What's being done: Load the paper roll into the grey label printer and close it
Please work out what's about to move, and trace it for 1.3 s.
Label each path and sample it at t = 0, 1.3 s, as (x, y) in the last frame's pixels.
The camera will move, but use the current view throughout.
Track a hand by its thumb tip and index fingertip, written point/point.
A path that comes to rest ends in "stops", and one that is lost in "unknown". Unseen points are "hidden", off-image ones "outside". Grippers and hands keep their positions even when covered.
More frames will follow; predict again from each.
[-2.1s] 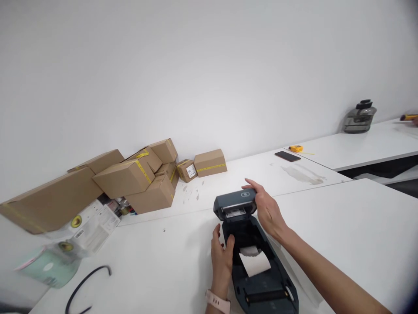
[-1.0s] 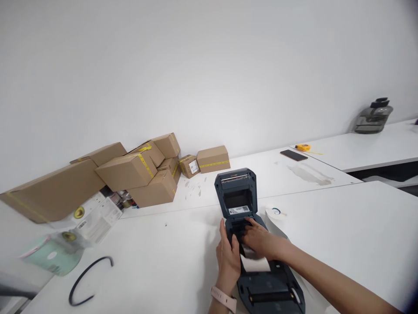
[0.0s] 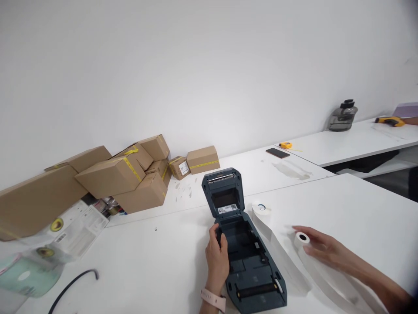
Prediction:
large white paper roll: (262, 213) (237, 244)

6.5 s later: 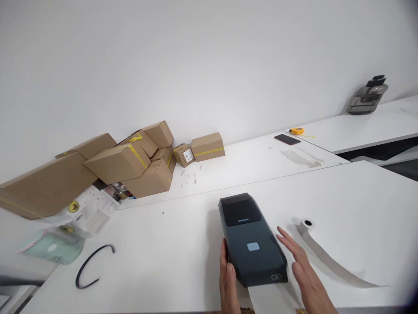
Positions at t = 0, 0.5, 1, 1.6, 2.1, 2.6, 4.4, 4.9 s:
grey label printer: (251, 242) (252, 241) (249, 229) (247, 228) (246, 226) (246, 225) (247, 230) (247, 231)
small white paper roll: (306, 227) (306, 227) (306, 227) (306, 227) (306, 227) (306, 227) hidden (244, 227)
large white paper roll: hidden hidden hidden (244, 225) (244, 224) (244, 226) (272, 202) (272, 202)
right hand: (290, 257)/(277, 235) (286, 253)/(274, 234) (278, 246)/(269, 210) (236, 156)/(233, 149) (240, 225)/(230, 212) (249, 238)/(232, 217) unknown

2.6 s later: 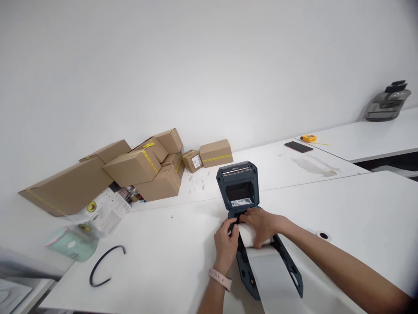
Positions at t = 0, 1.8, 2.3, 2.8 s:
small white paper roll: (323, 237) hidden (254, 236) (252, 234)
large white paper roll: (253, 235) (283, 211) stops

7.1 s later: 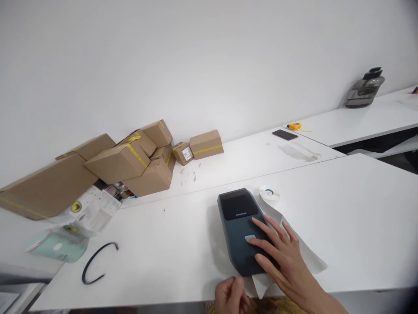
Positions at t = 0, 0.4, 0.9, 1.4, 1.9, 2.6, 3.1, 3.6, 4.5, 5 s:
grey label printer: (247, 232) (250, 232) (246, 227) (246, 226) (244, 222) stops
small white paper roll: hidden (245, 227) (245, 227) (245, 227) (245, 227) (234, 219) (240, 223) hidden hidden hidden
large white paper roll: (269, 195) (269, 195) (269, 195) (269, 195) (269, 195) (269, 195) (269, 195) (269, 195) (266, 197) (287, 202)
left hand: (241, 273)/(249, 304) (216, 238)/(216, 228) (232, 211)/(222, 202) (224, 212)/(218, 201) (223, 212)/(219, 202) (223, 213)/(221, 204) (223, 213)/(221, 204) (225, 212)/(222, 205) (225, 212)/(231, 211) (225, 211)/(230, 209)
right hand: (258, 256)/(249, 244) (287, 230)/(278, 204) (242, 156)/(232, 154) (253, 163)/(245, 164) (250, 200)/(247, 206) (245, 216)/(241, 220) (248, 223)/(240, 218) unknown

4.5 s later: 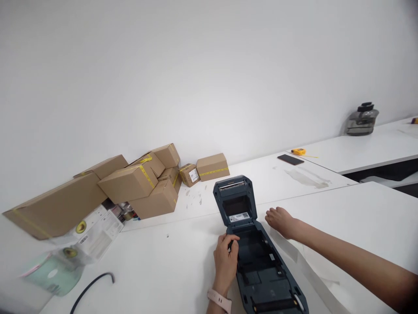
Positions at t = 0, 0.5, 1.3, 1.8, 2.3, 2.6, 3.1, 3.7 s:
large white paper roll: (277, 226) (301, 233) (279, 232) (256, 249) (250, 251) stops
left hand: (234, 240)/(240, 241) (234, 240)/(239, 238) (234, 241)/(239, 239) (234, 243)/(239, 239) (232, 241)/(238, 237) (233, 241)/(237, 234) (234, 241)/(236, 233) (222, 248)/(216, 239)
right hand: (279, 230)/(267, 225) (304, 234)/(290, 224) (281, 235)/(257, 215) (265, 266)/(238, 219) (257, 274)/(239, 242) (250, 269)/(233, 243) (249, 268)/(232, 240) (253, 164)/(237, 173)

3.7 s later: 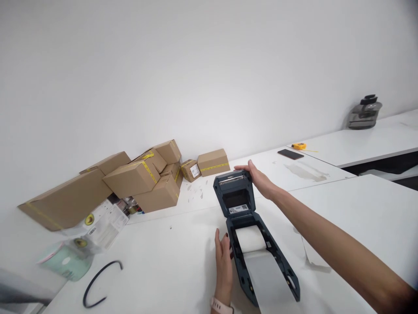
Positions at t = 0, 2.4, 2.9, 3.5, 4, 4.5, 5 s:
grey label printer: (253, 242) (259, 253) (260, 252) (257, 244) stops
right hand: (251, 157)/(236, 167) (272, 276)/(260, 261) (292, 271)/(279, 244) (293, 263)/(278, 234) (240, 171)/(237, 167) (249, 234)/(240, 224) (256, 252)/(241, 231)

